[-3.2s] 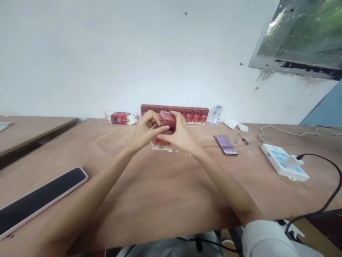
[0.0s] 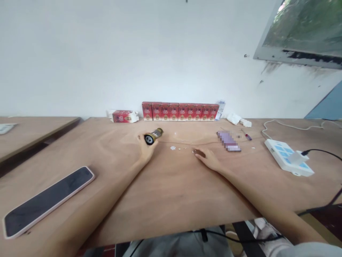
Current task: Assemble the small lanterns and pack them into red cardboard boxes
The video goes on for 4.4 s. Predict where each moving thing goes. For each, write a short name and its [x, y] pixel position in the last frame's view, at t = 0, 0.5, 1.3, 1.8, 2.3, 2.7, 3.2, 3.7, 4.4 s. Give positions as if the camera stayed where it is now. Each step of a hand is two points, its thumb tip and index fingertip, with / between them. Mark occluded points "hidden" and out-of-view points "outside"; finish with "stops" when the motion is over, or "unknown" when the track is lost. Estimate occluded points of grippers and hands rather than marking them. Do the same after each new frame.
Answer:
small gold lantern: [153, 136] [163, 144] [168, 150] [170, 153] [172, 151] [173, 152] [170, 151] [168, 153] [168, 157]
left hand: [155, 140]/[148, 134] [166, 148]/[162, 137] [172, 152]/[168, 145] [175, 154]/[173, 145] [174, 154]/[174, 144] [176, 155]/[175, 146] [159, 158]/[156, 140] [75, 186]/[74, 183] [170, 160]/[170, 151]
right hand: [197, 154]/[193, 148] [185, 153]/[185, 154] [177, 151]/[175, 150] [177, 154]/[174, 152] [177, 153]/[175, 153] [176, 153]/[174, 153] [172, 158]/[173, 152] [172, 161]/[172, 154] [172, 165]/[169, 157]

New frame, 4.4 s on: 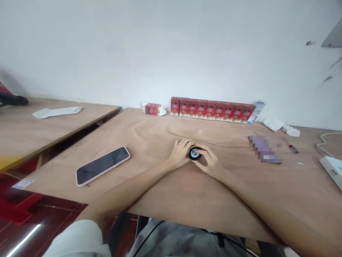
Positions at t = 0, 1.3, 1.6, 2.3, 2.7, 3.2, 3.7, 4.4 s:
silver button battery: hidden [204, 147] [204, 147] [204, 147] [204, 147] [204, 149] [203, 150] [202, 154]
right hand: [196, 160]/[195, 152] [210, 156]/[206, 155] [209, 154]/[204, 155] [205, 157]/[206, 155] [208, 155]/[208, 154] [206, 149]/[202, 144] [207, 153]/[208, 151] [201, 153]/[206, 148]

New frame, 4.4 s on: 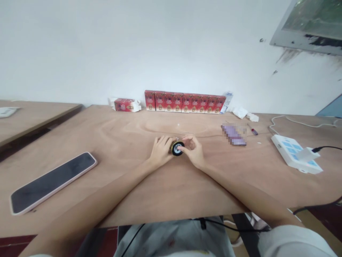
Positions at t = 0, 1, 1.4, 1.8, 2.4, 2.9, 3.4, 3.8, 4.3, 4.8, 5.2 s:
small gold lantern: [177, 148] [173, 141] [155, 131] [164, 135] [174, 143] [175, 143] [173, 141] [174, 143] [174, 143] [174, 144] [176, 145]
small white battery cover: hidden hidden [175, 139] [177, 142] [175, 145] [177, 145] [175, 142] [176, 144] stops
left hand: [177, 150]/[176, 141] [176, 146]/[172, 132] [162, 134]/[154, 126] [165, 141]/[161, 130] [175, 148]/[172, 137] [175, 148]/[172, 137] [174, 147]/[171, 136] [175, 147]/[172, 137] [175, 149]/[173, 137] stops
right hand: [178, 147]/[183, 142] [190, 137]/[189, 135] [184, 139]/[180, 136] [175, 143]/[176, 145] [176, 148]/[175, 149] [179, 148]/[178, 149] [179, 147]/[175, 144] [178, 148]/[175, 147] [179, 149]/[175, 148] [179, 148]/[177, 148] [177, 149]/[179, 138]

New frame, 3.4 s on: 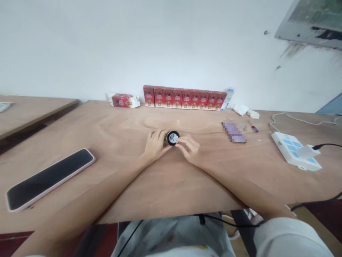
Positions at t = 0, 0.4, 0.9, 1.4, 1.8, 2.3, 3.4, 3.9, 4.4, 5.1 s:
small gold lantern: [172, 138] [174, 140] [174, 140] [174, 141] [176, 142] [175, 144] [175, 142] [175, 142] [175, 142] [163, 131]
left hand: [173, 143]/[170, 132] [175, 144]/[172, 133] [175, 145]/[172, 134] [175, 146]/[173, 134] [175, 148]/[175, 134] [174, 147]/[174, 136] [175, 150]/[174, 134] [175, 150]/[173, 135] [176, 148]/[174, 133] [162, 130]/[153, 128]
right hand: [179, 144]/[174, 141] [178, 145]/[175, 144] [178, 146]/[174, 145] [178, 145]/[176, 145] [177, 146]/[179, 135] [176, 145]/[178, 142] [172, 150]/[175, 142] [172, 150]/[175, 142] [175, 147]/[179, 136] [193, 135]/[192, 134]

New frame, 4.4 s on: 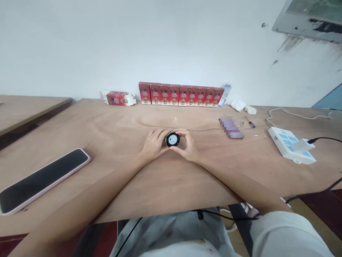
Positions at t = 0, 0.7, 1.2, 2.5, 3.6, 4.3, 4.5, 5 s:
small gold lantern: [172, 139] [159, 129] [164, 135] [167, 138] [166, 138] [161, 130] [157, 127] [159, 126]
left hand: [173, 146]/[171, 131] [158, 128]/[149, 126] [169, 139]/[167, 129] [171, 140]/[171, 131] [171, 140]/[171, 131] [159, 127]/[153, 125] [152, 123]/[150, 125] [152, 124]/[150, 125]
right hand: [172, 145]/[176, 133] [190, 132]/[189, 131] [189, 128]/[187, 128] [173, 141]/[168, 140] [168, 134]/[168, 136] [187, 129]/[179, 125] [184, 131]/[181, 129] [188, 132]/[186, 133]

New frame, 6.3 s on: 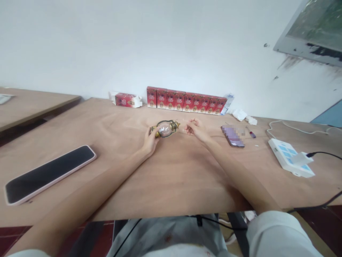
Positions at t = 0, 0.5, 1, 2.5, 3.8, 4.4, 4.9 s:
small gold lantern: [165, 128] [165, 128] [166, 128] [169, 131] [169, 130] [169, 131] [173, 131]
left hand: [160, 127]/[157, 128] [160, 127]/[156, 128] [162, 128]/[158, 129] [167, 131]/[161, 129] [165, 132]/[161, 127] [166, 131]/[161, 128] [168, 133]/[168, 129]
right hand: [184, 122]/[189, 122] [184, 121]/[188, 122] [184, 121]/[189, 123] [181, 127]/[180, 127] [185, 126]/[185, 128] [183, 128]/[185, 128] [188, 121]/[186, 122]

